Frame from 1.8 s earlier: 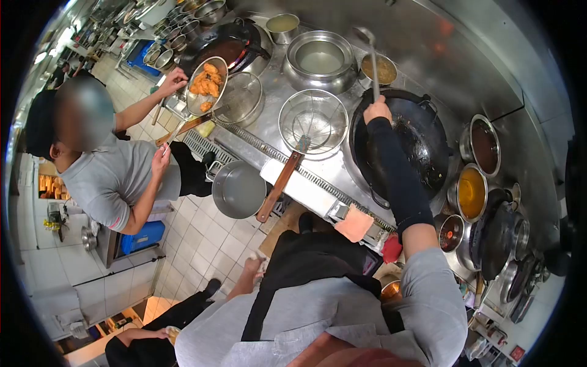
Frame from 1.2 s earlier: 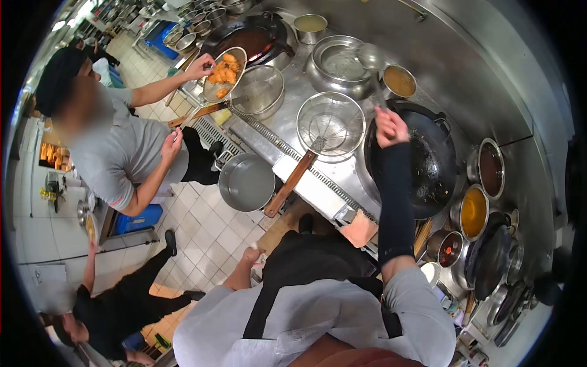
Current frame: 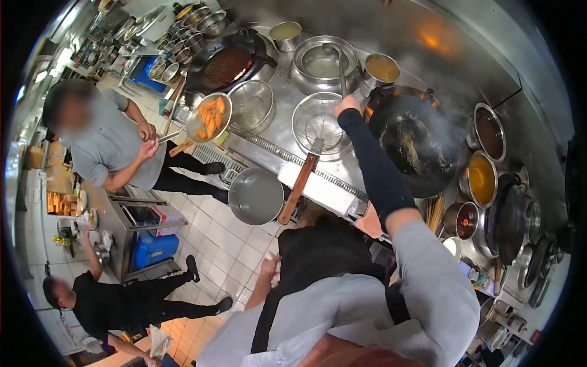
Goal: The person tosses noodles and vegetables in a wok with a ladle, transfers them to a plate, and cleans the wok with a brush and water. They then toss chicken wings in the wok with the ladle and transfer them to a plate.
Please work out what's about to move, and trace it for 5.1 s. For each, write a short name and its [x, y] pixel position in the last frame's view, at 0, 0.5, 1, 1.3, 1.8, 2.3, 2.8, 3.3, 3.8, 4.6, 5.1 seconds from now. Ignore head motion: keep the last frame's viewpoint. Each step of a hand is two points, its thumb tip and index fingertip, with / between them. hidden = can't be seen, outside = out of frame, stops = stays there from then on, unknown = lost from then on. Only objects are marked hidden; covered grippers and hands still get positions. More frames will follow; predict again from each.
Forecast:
long steel ladle: [342, 75] [354, 83] [422, 163] [430, 180] [384, 160] [368, 160] [320, 165] [322, 170] [322, 170] [326, 171] [326, 176]
bamboo wok brush: [435, 214] [435, 214] [435, 214] [435, 214] [445, 228] [464, 234] [424, 132] [417, 123] [410, 129] [417, 127] [411, 157]
white cloth: [274, 269] [270, 278] [230, 189] [327, 183] [379, 177] [358, 211] [328, 205] [333, 224] [331, 220] [349, 215] [401, 210]
left hand: [280, 257]/[278, 258] [275, 278]/[271, 279] [245, 186]/[243, 185] [328, 168]/[338, 173] [387, 173]/[384, 185] [367, 222]/[358, 207] [338, 209]/[331, 203] [344, 228]/[335, 221] [339, 224]/[335, 219] [360, 222]/[351, 216] [405, 219]/[399, 201]
right hand: [337, 105]/[343, 104] [369, 104]/[360, 105] [433, 192]/[430, 197] [407, 212]/[413, 216] [424, 238]/[428, 236] [442, 257]/[442, 245] [414, 142]/[417, 142] [405, 138]/[412, 136] [402, 146]/[407, 140] [406, 149]/[407, 147] [402, 174]/[405, 167]

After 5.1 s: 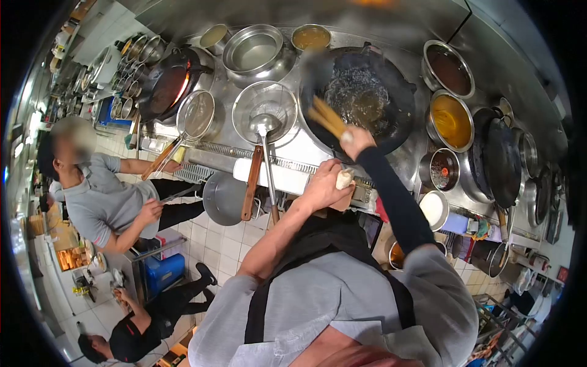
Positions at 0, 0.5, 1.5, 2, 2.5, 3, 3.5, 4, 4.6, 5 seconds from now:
bamboo wok brush: [331, 120] [341, 124] [349, 103] [339, 90] [333, 91] [324, 110] [334, 107] [365, 111] [387, 93] [377, 131]
white cloth: [345, 179] [337, 161] [269, 248] [266, 257] [263, 263] [259, 255] [261, 256] [260, 253] stops
left hand: [351, 188]/[341, 169] [338, 167]/[336, 149] [275, 254]/[271, 249] [271, 263]/[269, 266] [273, 264]/[273, 267] [268, 253]/[268, 256] [270, 252]/[268, 253] [268, 250]/[266, 253] [265, 245]/[262, 246] [268, 246]/[266, 247]
right hand: [345, 139]/[347, 131] [354, 146]/[355, 136] [354, 119]/[357, 119] [342, 112]/[347, 104] [338, 111]/[344, 107] [332, 131]/[338, 124] [346, 118]/[351, 113] [372, 120]/[375, 117] [395, 109]/[398, 108] [392, 151]/[390, 145]

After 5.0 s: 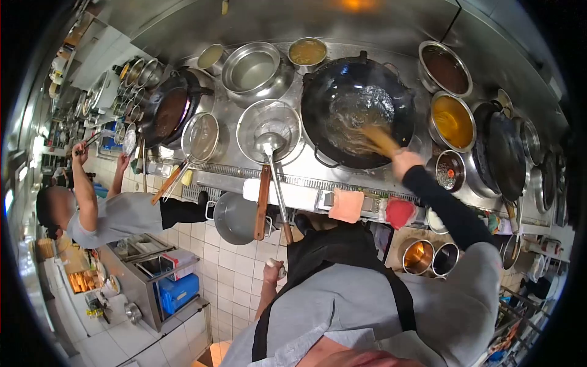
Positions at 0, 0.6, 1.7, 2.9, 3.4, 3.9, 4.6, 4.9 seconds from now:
bamboo wok brush: [382, 142] [387, 129] [380, 136] [368, 144] [363, 148] [348, 127] [375, 150] [361, 106]
white cloth: [275, 266] [274, 267] [301, 170] [331, 160] [319, 188] [295, 207] [282, 210] [295, 204]
left hand: [283, 263]/[281, 263] [282, 262]/[279, 262] [302, 156]/[306, 164] [343, 161]/[338, 160] [324, 177]/[324, 184] [301, 203]/[304, 205] [288, 204]/[291, 204] [300, 198]/[304, 199]
right hand: [397, 160]/[395, 154] [401, 145]/[401, 142] [393, 150]/[391, 145] [379, 164]/[382, 161] [377, 170]/[377, 165] [355, 150]/[358, 145] [388, 167]/[389, 166] [368, 126]/[371, 123]

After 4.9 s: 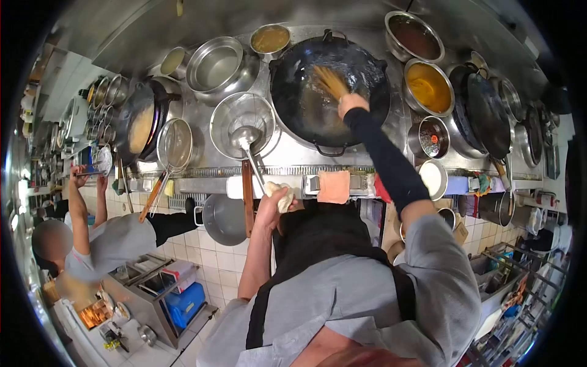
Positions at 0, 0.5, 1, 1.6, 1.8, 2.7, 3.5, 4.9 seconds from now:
long steel ladle: [256, 169] [255, 167] [261, 175] [261, 175] [261, 175] [261, 175] [261, 175] [222, 84]
black two-handled wok: [329, 92] [329, 92] [332, 91] [332, 106] [329, 115] [372, 103] [338, 95] [317, 99]
bamboo wok brush: [333, 84] [330, 78] [406, 101] [413, 179] [418, 180] [403, 155] [407, 160] [380, 169]
white cloth: [281, 195] [286, 194] [325, 161] [319, 171] [309, 175] [353, 175] [324, 154] [223, 265]
left hand: [285, 188]/[289, 188] [287, 185]/[293, 186] [318, 144]/[327, 153] [325, 165]/[324, 164] [318, 171]/[317, 172] [365, 175]/[349, 167] [333, 149]/[329, 150] [227, 259]/[229, 256]
right hand: [343, 103]/[345, 100] [334, 99]/[336, 95] [420, 119]/[418, 107] [406, 195]/[409, 189] [412, 195]/[412, 189] [393, 144]/[388, 147] [386, 188]/[392, 176] [213, 84]/[216, 86]

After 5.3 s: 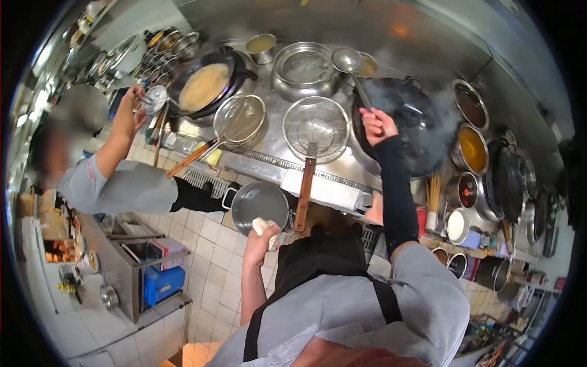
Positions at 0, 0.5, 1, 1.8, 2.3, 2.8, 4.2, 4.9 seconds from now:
long steel ladle: [359, 89] [425, 136] [326, 80] [372, 94] [426, 134] [341, 70] [317, 169] [328, 170]
bamboo wok brush: [433, 201] [433, 201] [433, 201] [433, 201] [433, 201] [433, 201] [433, 201] [438, 162]
white cloth: [266, 230] [286, 211] [277, 218] [278, 224] [291, 216] [284, 228] [327, 210] [357, 203]
left hand: [275, 225]/[275, 226] [296, 208]/[294, 209] [287, 211]/[286, 211] [288, 220]/[287, 220] [302, 215]/[299, 214] [295, 225]/[292, 223] [335, 204]/[333, 205] [371, 208]/[362, 208]
right hand: [374, 108]/[365, 109] [421, 168]/[424, 168] [327, 102]/[331, 105] [394, 118]/[382, 118] [415, 183]/[423, 173] [339, 96]/[342, 104] [405, 205]/[409, 205] [446, 189]/[447, 178]

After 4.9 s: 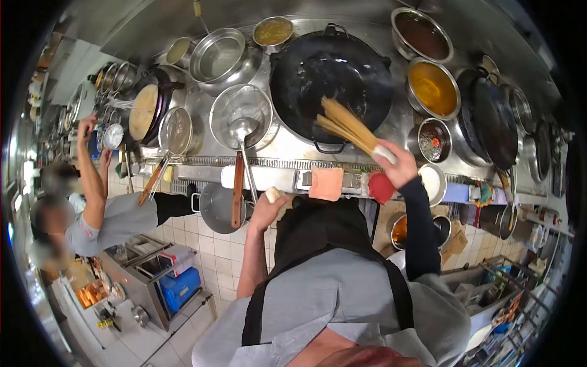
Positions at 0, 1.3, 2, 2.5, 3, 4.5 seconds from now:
bamboo wok brush: [354, 129] [294, 107] [348, 87] [297, 83] [344, 76] [377, 101]
white cloth: [273, 195] [277, 204] [259, 204] [268, 201] [272, 201] [257, 208]
left hand: [287, 197]/[283, 197] [288, 204]/[286, 202] [269, 205]/[269, 204] [279, 203]/[275, 200] [283, 202]/[282, 200] [270, 212]/[263, 201]
right hand: [379, 158]/[380, 143] [315, 128]/[316, 116] [360, 100]/[362, 95] [314, 101]/[317, 98] [357, 90]/[359, 88] [391, 120]/[390, 110]

